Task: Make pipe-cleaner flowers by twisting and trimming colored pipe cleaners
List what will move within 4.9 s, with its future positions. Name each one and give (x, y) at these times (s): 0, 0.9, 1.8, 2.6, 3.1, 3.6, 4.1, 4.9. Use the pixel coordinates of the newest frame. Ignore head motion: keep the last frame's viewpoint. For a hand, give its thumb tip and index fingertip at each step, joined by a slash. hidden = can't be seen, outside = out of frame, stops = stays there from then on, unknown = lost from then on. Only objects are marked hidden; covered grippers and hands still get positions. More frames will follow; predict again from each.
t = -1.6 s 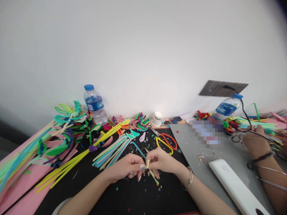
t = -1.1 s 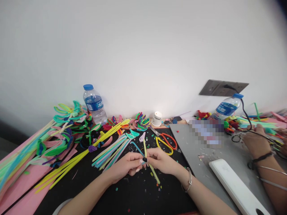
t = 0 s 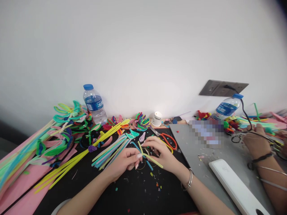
yellow and blue twisted pipe-cleaner piece: (143, 155) (145, 160) (139, 149) (136, 156) (141, 166) (129, 144) (134, 148) (135, 148)
left hand: (143, 154)/(140, 162) (144, 159)/(140, 171) (141, 150)/(142, 146) (139, 150)/(138, 154) (146, 163)/(143, 168) (133, 142)/(132, 144) (135, 143)/(133, 146) (136, 144)/(132, 139)
right hand: (147, 155)/(143, 148) (145, 157)/(150, 163) (143, 157)/(144, 154) (146, 154)/(147, 155) (146, 154)/(149, 155) (148, 151)/(149, 161) (144, 159)/(145, 166) (144, 153)/(145, 148)

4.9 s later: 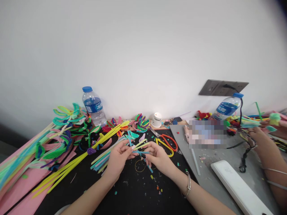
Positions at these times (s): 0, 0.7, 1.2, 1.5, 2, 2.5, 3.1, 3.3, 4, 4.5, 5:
yellow and blue twisted pipe-cleaner piece: (135, 150) (139, 151) (141, 151) (143, 152) (144, 152) (143, 151) (142, 154) (142, 159) (143, 159) (138, 168) (135, 177)
left hand: (135, 146)/(131, 141) (137, 147)/(129, 144) (138, 151)/(138, 151) (139, 154)/(141, 154) (141, 157)/(142, 156) (138, 154)/(140, 153) (141, 157)/(145, 153) (141, 160)/(144, 166) (142, 159)/(140, 172) (144, 164)/(139, 175) (142, 171)/(138, 182)
right hand: (144, 155)/(144, 150) (146, 149)/(147, 149) (148, 146)/(150, 149) (148, 147)/(149, 147) (149, 146)/(151, 150) (148, 145)/(152, 151) (147, 149)/(150, 152) (144, 156)/(147, 160) (145, 159)/(143, 156) (143, 166)/(141, 167) (144, 170)/(145, 175)

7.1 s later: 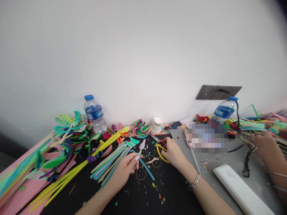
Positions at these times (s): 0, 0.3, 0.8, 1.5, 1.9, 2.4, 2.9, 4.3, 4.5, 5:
yellow and blue twisted pipe-cleaner piece: (139, 155) (135, 151) (131, 149) (132, 148) (132, 148) (129, 152) (130, 150) (132, 149) (132, 149) (130, 152)
scissors with red and yellow handles: (164, 147) (166, 148) (158, 149) (155, 157) (155, 157) (154, 162) (155, 156) (154, 160) (154, 159) (154, 162)
left hand: (140, 156)/(142, 160) (136, 152)/(137, 157) (133, 149)/(133, 154) (134, 150)/(133, 158) (134, 151)/(133, 158) (131, 155)/(132, 159) (131, 150)/(129, 155) (133, 151)/(133, 157) (133, 151)/(133, 158) (132, 154)/(132, 160)

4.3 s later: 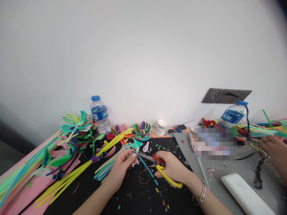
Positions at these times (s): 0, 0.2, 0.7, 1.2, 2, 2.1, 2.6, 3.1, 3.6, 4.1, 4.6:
yellow and blue twisted pipe-cleaner piece: (136, 151) (136, 151) (134, 154) (133, 155) (135, 162) (135, 162) (136, 159) (133, 151) (131, 153) (130, 149) (133, 149)
scissors with red and yellow handles: (159, 164) (158, 163) (158, 165) (157, 167) (155, 168) (155, 168) (156, 167) (157, 163) (153, 167) (153, 164) (153, 164)
left hand: (137, 154)/(137, 160) (137, 153)/(136, 161) (136, 156)/(136, 163) (136, 156)/(136, 160) (136, 172)/(131, 169) (137, 175)/(133, 170) (134, 163)/(133, 164) (136, 153)/(134, 162) (132, 154)/(133, 161) (133, 152)/(134, 160) (136, 152)/(135, 160)
right hand: (155, 175)/(162, 166) (154, 173)/(163, 165) (154, 172)/(164, 169) (153, 172)/(163, 172) (151, 186)/(155, 166) (150, 187)/(155, 167) (149, 182)/(159, 168) (153, 170)/(161, 166) (149, 174)/(157, 174) (148, 173)/(155, 165) (148, 173)/(157, 167)

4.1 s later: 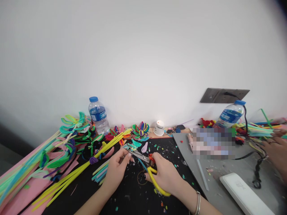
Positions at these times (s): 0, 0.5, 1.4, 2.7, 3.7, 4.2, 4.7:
yellow and blue twisted pipe-cleaner piece: (128, 149) (131, 150) (133, 153) (146, 166) (147, 165) (145, 168) (147, 168)
scissors with red and yellow handles: (151, 165) (151, 165) (157, 162) (165, 150) stops
left hand: (131, 153)/(132, 161) (134, 153)/(133, 161) (135, 154)/(135, 162) (146, 168)/(147, 171) (147, 167)/(144, 179) (147, 168)/(144, 179) (146, 172)/(142, 181)
right hand: (147, 174)/(153, 166) (146, 174)/(155, 168) (156, 161)/(161, 167) (151, 162)/(153, 168) (151, 158)/(155, 168) (147, 161)/(154, 171) (145, 165)/(149, 174)

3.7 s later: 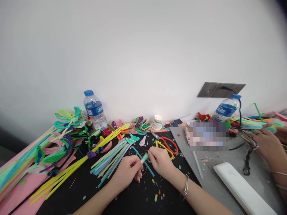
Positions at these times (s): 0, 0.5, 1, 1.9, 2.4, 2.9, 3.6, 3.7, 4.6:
yellow and blue twisted pipe-cleaner piece: (145, 158) (143, 160) (145, 160) (138, 154) (132, 146) stops
left hand: (145, 159)/(142, 170) (145, 161)/(142, 171) (144, 164)/(140, 173) (135, 156)/(128, 166) (124, 141)/(127, 137) (118, 149)/(120, 147) (121, 146)/(124, 143) (124, 147)/(127, 142) (144, 164)/(143, 166)
right hand: (149, 151)/(153, 160) (145, 154)/(151, 163) (143, 158)/(147, 166) (146, 153)/(149, 160) (148, 151)/(151, 160) (149, 153)/(152, 161) (149, 153)/(153, 161) (149, 152)/(152, 161) (148, 154)/(151, 162)

